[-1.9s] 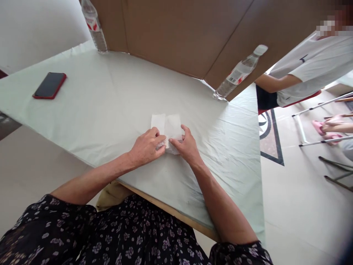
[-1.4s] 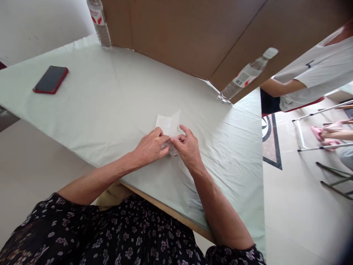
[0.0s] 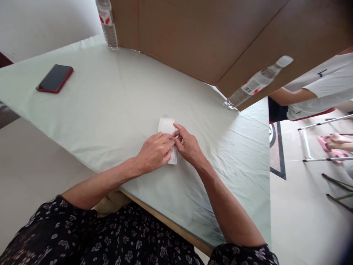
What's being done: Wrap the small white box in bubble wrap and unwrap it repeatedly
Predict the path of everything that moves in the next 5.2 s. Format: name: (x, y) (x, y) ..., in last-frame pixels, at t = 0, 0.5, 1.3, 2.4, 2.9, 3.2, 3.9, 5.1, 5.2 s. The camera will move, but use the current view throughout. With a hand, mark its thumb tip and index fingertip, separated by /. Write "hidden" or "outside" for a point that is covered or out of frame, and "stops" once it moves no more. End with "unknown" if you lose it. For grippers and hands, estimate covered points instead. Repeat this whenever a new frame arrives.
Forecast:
sheet of bubble wrap: (168, 138) (169, 139) (169, 148) (169, 143) (167, 138) stops
left hand: (166, 148)/(173, 146) (165, 148)/(172, 147) (165, 148)/(164, 134) (167, 145)/(161, 145) (165, 144)/(164, 124) (166, 146)/(163, 127) (166, 147)/(167, 133) (164, 146)/(163, 120) (165, 145)/(163, 120)
right hand: (175, 139)/(172, 125) (167, 128)/(170, 125) (172, 148)/(167, 148) (169, 150)/(169, 131) (169, 139)/(175, 124) (169, 141)/(171, 132) (163, 145)/(163, 136) (171, 135)/(173, 125) (171, 135)/(173, 125)

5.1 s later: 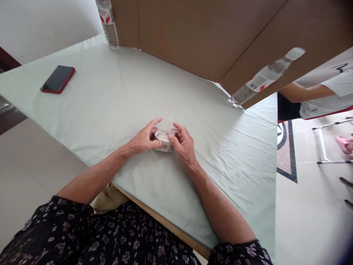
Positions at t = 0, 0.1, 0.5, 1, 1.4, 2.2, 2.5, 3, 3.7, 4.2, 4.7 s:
left hand: (162, 145)/(161, 119) (162, 144)/(162, 119) (163, 143)/(164, 121) (164, 137)/(166, 131) (165, 134)/(166, 133) (159, 130)/(163, 129) (159, 132)/(162, 128) (158, 134)/(162, 129) (155, 137)/(160, 124) (158, 147)/(164, 121) (159, 144)/(159, 119)
right hand: (169, 134)/(171, 124) (169, 134)/(172, 123) (169, 121)/(170, 114) (167, 132)/(164, 129) (169, 140)/(161, 138) (171, 142)/(173, 128) (161, 146)/(166, 121) (163, 150)/(168, 127) (164, 150)/(169, 127) (163, 148)/(168, 126) (170, 142)/(171, 130)

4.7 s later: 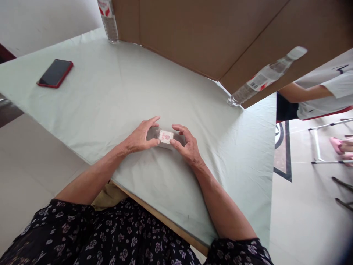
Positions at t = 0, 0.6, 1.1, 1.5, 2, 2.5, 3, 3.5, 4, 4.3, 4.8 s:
small white box with red logo: (166, 138) (165, 138) (167, 140) (168, 144) (168, 144) (169, 144) (170, 145) (170, 145) (170, 145) (170, 145) (169, 140)
sheet of bubble wrap: (165, 139) (164, 138) (166, 140) (167, 141) (171, 136) (166, 143) (172, 135) (170, 129) (171, 129) (168, 131) (165, 142)
left hand: (159, 142)/(159, 117) (161, 144)/(163, 122) (167, 141)/(164, 122) (167, 147)/(168, 120) (167, 143)/(170, 126) (164, 138)/(172, 131) (162, 132)/(158, 127) (147, 123)/(146, 124) (158, 137)/(159, 122) (154, 142)/(163, 127) (149, 130)/(146, 124)
right hand: (170, 140)/(172, 128) (169, 134)/(168, 133) (172, 129)/(169, 132) (178, 119)/(176, 122) (181, 102)/(179, 105) (163, 137)/(171, 135) (181, 126)/(179, 130) (188, 122)/(188, 126) (180, 131)/(182, 124) (181, 146)/(177, 138) (169, 145)/(171, 128)

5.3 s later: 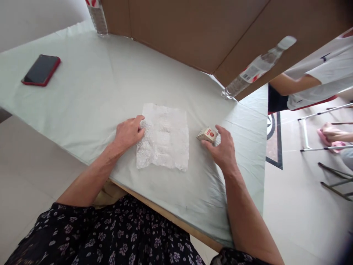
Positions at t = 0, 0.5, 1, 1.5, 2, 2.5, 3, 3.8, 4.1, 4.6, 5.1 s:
small white box with red logo: (208, 136) (208, 136) (208, 136) (208, 136) (165, 132) stops
sheet of bubble wrap: (163, 138) (161, 134) (163, 132) (161, 131) (160, 131) (160, 131) (160, 131) (160, 131) (160, 131) (163, 126) (163, 123)
left hand: (140, 129)/(143, 119) (143, 125)/(147, 121) (154, 145)/(155, 124) (154, 146)/(155, 123) (153, 147)/(156, 122) (152, 147)/(156, 123) (149, 136)/(154, 121) (147, 137)/(153, 125) (147, 133)/(153, 122) (155, 137)/(157, 129) (159, 134)/(157, 135)
right hand: (204, 138)/(214, 125) (167, 151)/(170, 139) (173, 148)/(174, 136) (202, 140)/(208, 127) (165, 138)/(164, 122) (164, 139)/(163, 124) (164, 140)/(162, 124) (164, 140)/(164, 122) (168, 159)/(166, 147) (170, 148)/(168, 148) (172, 135)/(171, 136)

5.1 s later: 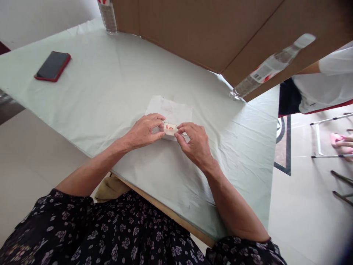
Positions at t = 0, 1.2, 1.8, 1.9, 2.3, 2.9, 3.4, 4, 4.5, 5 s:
sheet of bubble wrap: (169, 121) (169, 122) (169, 123) (169, 123) (169, 123) (169, 123) (168, 123) (170, 123) (173, 123) (177, 123)
left hand: (163, 132)/(162, 133) (166, 128)/(163, 132) (166, 129)/(164, 131) (166, 129)/(164, 131) (166, 129)/(163, 131) (153, 127)/(155, 121) (148, 132)/(141, 123) (157, 132)/(151, 131) (160, 129)/(157, 127) (163, 127)/(161, 127)
right hand: (176, 133)/(176, 135) (174, 128)/(174, 131) (175, 129)/(175, 127) (176, 129)/(175, 125) (170, 134)/(167, 136) (167, 138)/(164, 134) (166, 135)/(164, 133) (167, 136)/(163, 134) (167, 135)/(163, 133) (167, 139)/(164, 133)

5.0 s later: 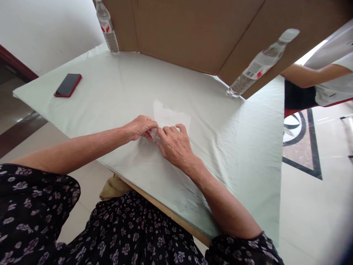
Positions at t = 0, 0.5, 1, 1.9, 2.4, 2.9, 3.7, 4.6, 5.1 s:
sheet of bubble wrap: (169, 124) (171, 124) (173, 130) (168, 126) (164, 123) (166, 126) (165, 123) (167, 127) (167, 127)
left hand: (158, 128)/(155, 128) (159, 134)/(162, 134) (161, 137)/(163, 135) (162, 137)/(162, 138) (161, 137)/(167, 126) (164, 135)/(166, 133) (162, 134)/(168, 131) (164, 136)/(165, 135) (164, 136)/(167, 132)
right hand: (161, 139)/(159, 134) (172, 137)/(170, 135) (179, 140)/(189, 131) (167, 129)/(178, 117) (165, 142)/(164, 121) (174, 130)/(175, 115) (169, 138)/(163, 122) (172, 122)/(177, 116) (165, 117)/(171, 119)

